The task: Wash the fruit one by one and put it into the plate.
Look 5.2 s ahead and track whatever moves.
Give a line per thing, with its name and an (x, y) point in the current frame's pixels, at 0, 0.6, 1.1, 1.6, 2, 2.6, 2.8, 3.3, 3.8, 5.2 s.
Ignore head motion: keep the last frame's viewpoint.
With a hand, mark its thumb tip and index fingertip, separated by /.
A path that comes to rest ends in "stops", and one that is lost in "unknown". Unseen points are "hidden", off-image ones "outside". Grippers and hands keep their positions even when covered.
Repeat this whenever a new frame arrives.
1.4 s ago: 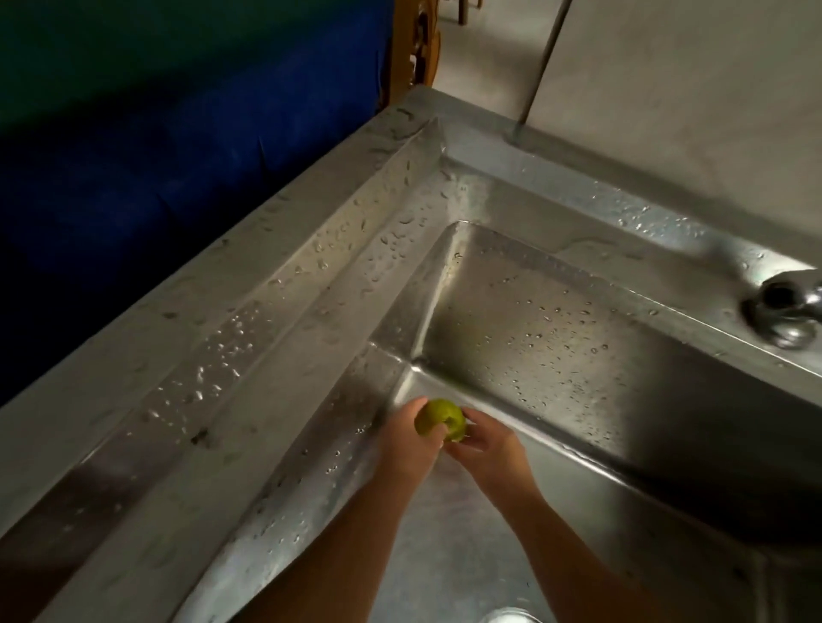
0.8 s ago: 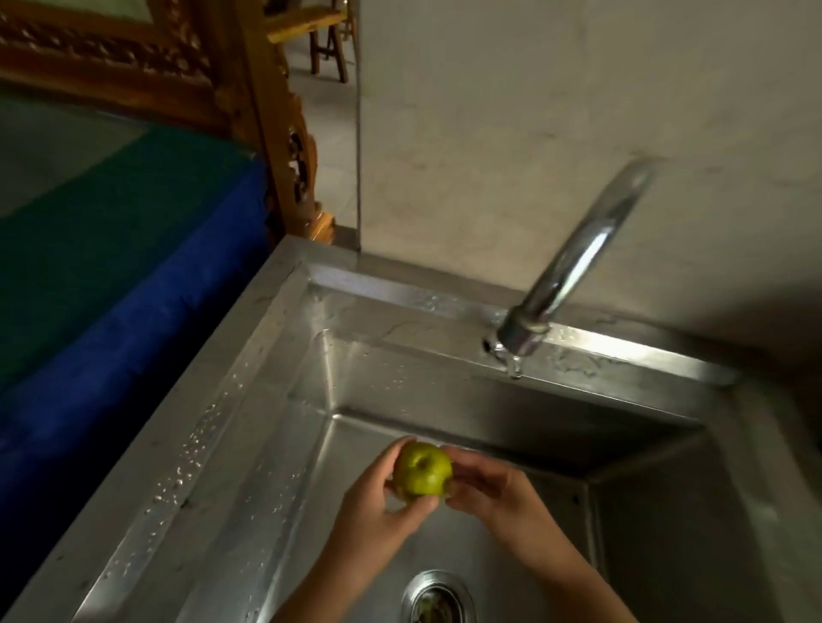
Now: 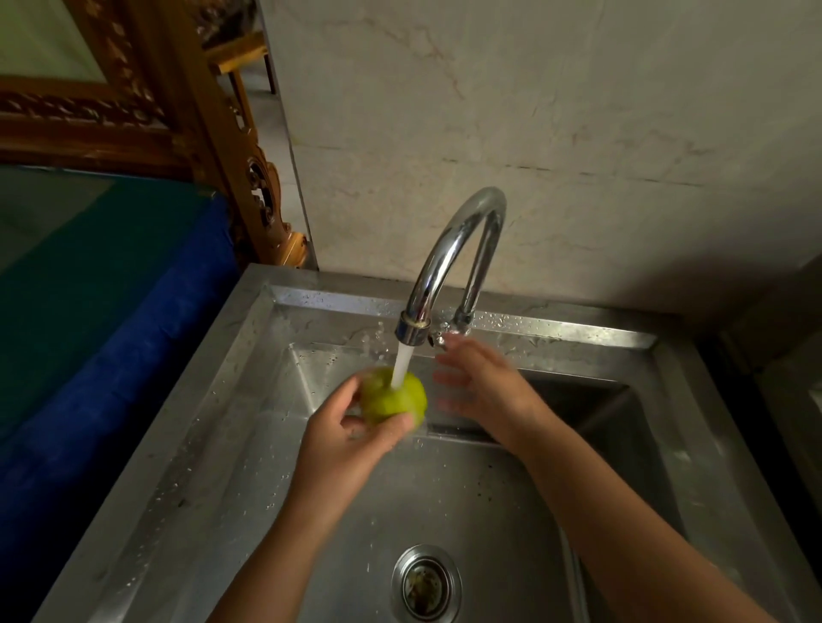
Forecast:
green pear: (393, 397) (393, 428) (395, 410) (387, 417) (388, 429) (536, 494) (657, 533) hidden hidden outside
left hand: (416, 419)/(391, 368) (365, 402)/(410, 436) (374, 396)/(392, 392) (360, 400)/(394, 414) (370, 413)/(382, 416) (547, 566)/(500, 378) outside/(607, 440) unknown
right hand: (437, 350)/(427, 343) (397, 438)/(389, 391) (418, 399)/(386, 403) (452, 347)/(432, 314) (453, 421)/(449, 344) (569, 577)/(561, 466) outside/(708, 520) unknown

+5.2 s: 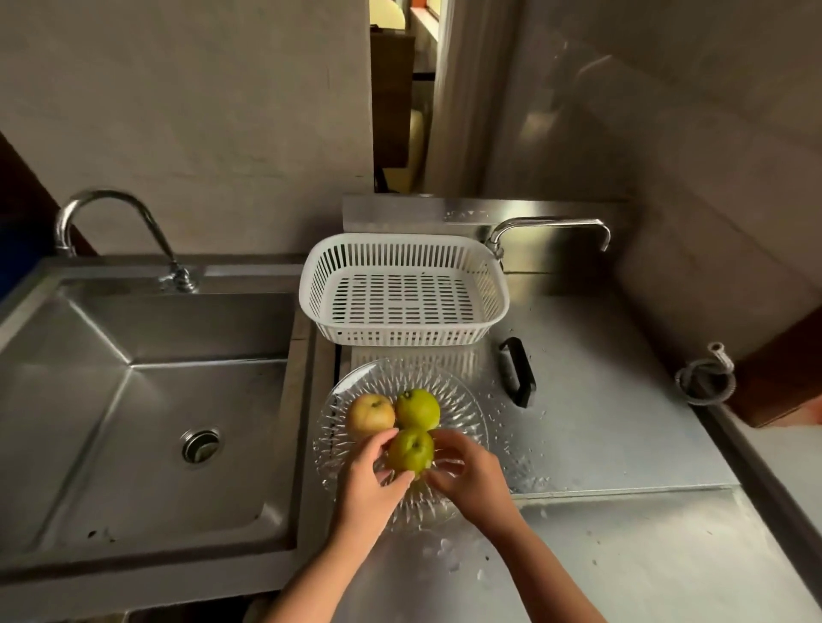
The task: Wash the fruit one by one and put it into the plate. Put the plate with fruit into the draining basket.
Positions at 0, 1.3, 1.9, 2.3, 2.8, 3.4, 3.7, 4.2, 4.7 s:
green pear: (410, 451) (409, 457) (402, 436) (396, 392) (410, 293) stops
clear glass plate: (401, 443) (406, 446) (397, 427) (390, 391) (407, 288) (406, 282) stops
yellow-red apple: (370, 416) (370, 420) (359, 398) (347, 354) (372, 257) stops
round green citrus fruit: (417, 410) (418, 411) (410, 389) (405, 344) (421, 255) (416, 258) stops
left hand: (408, 477)/(401, 433) (321, 463)/(321, 440) (306, 447)/(308, 417) (290, 403)/(295, 374) (324, 287)/(325, 269) (334, 283)/(338, 273) (336, 289)/(339, 277) (340, 290)/(339, 277) (335, 281)/(329, 270)
right hand: (424, 475)/(427, 438) (483, 449)/(480, 442) (486, 443)/(480, 415) (488, 399)/(481, 372) (484, 302)/(483, 284) (471, 296)/(469, 281) (468, 299)/(467, 284) (464, 298)/(465, 284) (467, 293)/(475, 282)

